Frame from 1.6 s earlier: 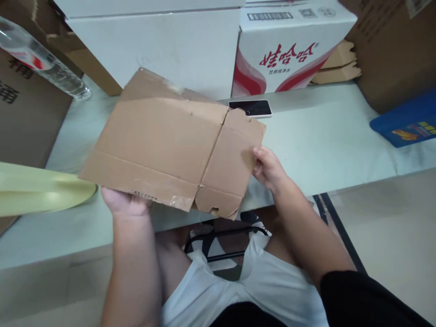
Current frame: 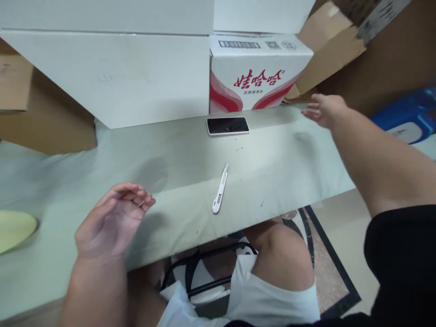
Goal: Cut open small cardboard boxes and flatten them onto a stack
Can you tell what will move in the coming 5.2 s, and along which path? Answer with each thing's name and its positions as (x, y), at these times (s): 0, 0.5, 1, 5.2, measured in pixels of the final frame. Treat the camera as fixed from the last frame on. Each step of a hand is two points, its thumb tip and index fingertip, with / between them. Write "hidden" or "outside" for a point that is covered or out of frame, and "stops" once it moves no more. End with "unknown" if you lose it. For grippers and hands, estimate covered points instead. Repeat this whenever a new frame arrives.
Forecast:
small brown cardboard box with torn strip: (44, 104) (44, 104) (44, 104) (129, 213)
left hand: (114, 196)/(130, 190) (45, 215)/(67, 204) outside (9, 216)/outside
right hand: (317, 94)/(320, 98) (256, 118)/(255, 115) (40, 152)/(32, 147) (241, 165)/(232, 158)

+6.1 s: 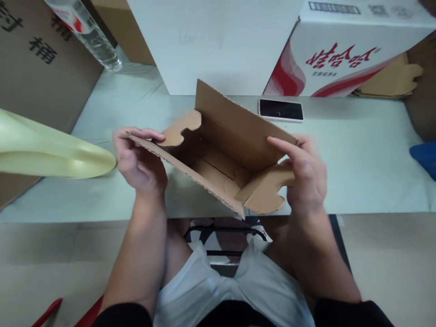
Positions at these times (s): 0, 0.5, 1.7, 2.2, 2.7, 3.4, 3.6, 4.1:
small brown cardboard box with torn strip: (215, 159) (212, 157) (195, 146) (242, 160) (223, 149) (223, 153) stops
left hand: (123, 150)/(140, 144) (129, 151)/(145, 154) (121, 136)/(139, 123) (196, 150)/(203, 161) (200, 150)/(197, 142) (203, 174)/(216, 163) (204, 175)/(213, 163) (207, 193)/(219, 181)
right hand: (298, 160)/(267, 139) (265, 167)/(270, 131) (268, 156)/(248, 149) (286, 167)/(305, 124) (243, 180)/(245, 141) (244, 200)/(219, 187) (240, 194)/(216, 182) (241, 194)/(222, 183)

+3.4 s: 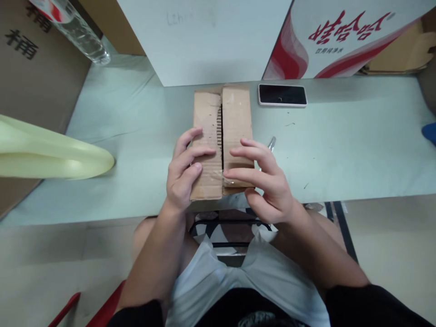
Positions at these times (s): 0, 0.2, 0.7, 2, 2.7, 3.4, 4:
small brown cardboard box with torn strip: (222, 143) (221, 143) (224, 144) (231, 142) stops
white utility knife: (270, 147) (270, 147) (270, 147) (271, 145) (290, 162) (335, 203) (336, 206)
left hand: (202, 166)/(215, 154) (203, 167)/(213, 155) (207, 186)/(220, 173) (216, 182)/(234, 175) (223, 184)/(239, 175) (224, 185)/(234, 176) (223, 185)/(235, 178)
right hand: (247, 191)/(220, 179) (243, 185)/(217, 173) (244, 185)/(223, 174) (269, 152)/(266, 136) unknown

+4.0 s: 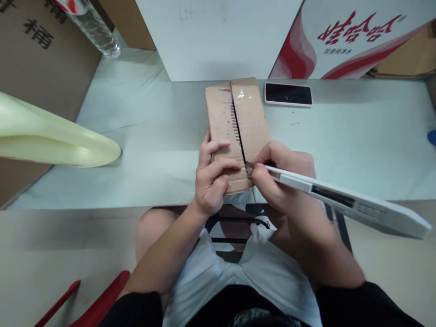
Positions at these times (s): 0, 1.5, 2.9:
small brown cardboard box with torn strip: (237, 134) (242, 136) (206, 123)
white utility knife: (337, 198) (364, 170) (344, 138)
left hand: (227, 176)/(239, 171) (250, 199)/(241, 164) (160, 146)/(158, 134)
right hand: (257, 167)/(261, 175) (273, 170)/(277, 181) (292, 146)/(298, 143)

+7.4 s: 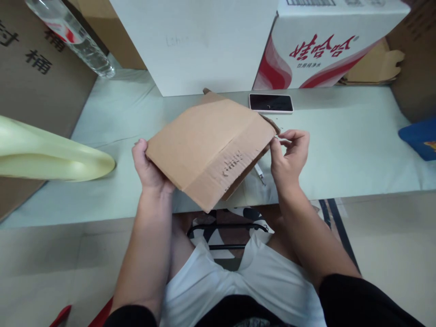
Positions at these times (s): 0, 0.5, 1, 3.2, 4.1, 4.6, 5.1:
small brown cardboard box with torn strip: (213, 150) (218, 146) (206, 148) outside (407, 4) stops
small brown cardboard box with clear tape: (121, 40) (121, 40) (121, 40) (121, 40) (121, 40) (28, 55) hidden
left hand: (138, 137)/(162, 139) (156, 145)/(182, 144) (136, 146)/(167, 144) (171, 141)/(184, 146) (101, 150)/(132, 152) (59, 151)/(91, 158) (44, 153)/(82, 175)
right hand: (272, 139)/(276, 138) (220, 185)/(225, 182) (224, 193)/(229, 194) (430, 66)/outside (258, 97)/(254, 97) (86, 82)/(93, 80) unknown

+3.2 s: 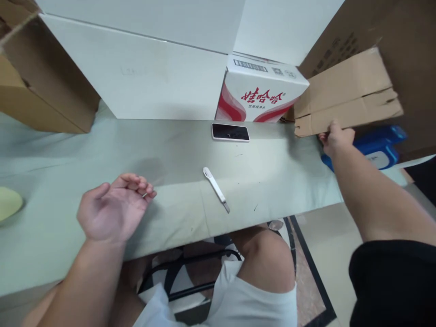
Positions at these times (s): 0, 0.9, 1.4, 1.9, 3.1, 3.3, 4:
small brown cardboard box with torn strip: (346, 94) (305, 85) stops
small brown cardboard box with clear tape: (46, 84) (46, 84) outside hidden hidden hidden (106, 228)
left hand: (111, 181)/(133, 182) outside/(45, 199) outside outside outside outside/(17, 171) (115, 192)/(128, 172)
right hand: (328, 120)/(333, 121) (215, 134)/(213, 132) outside/(9, 100) unknown

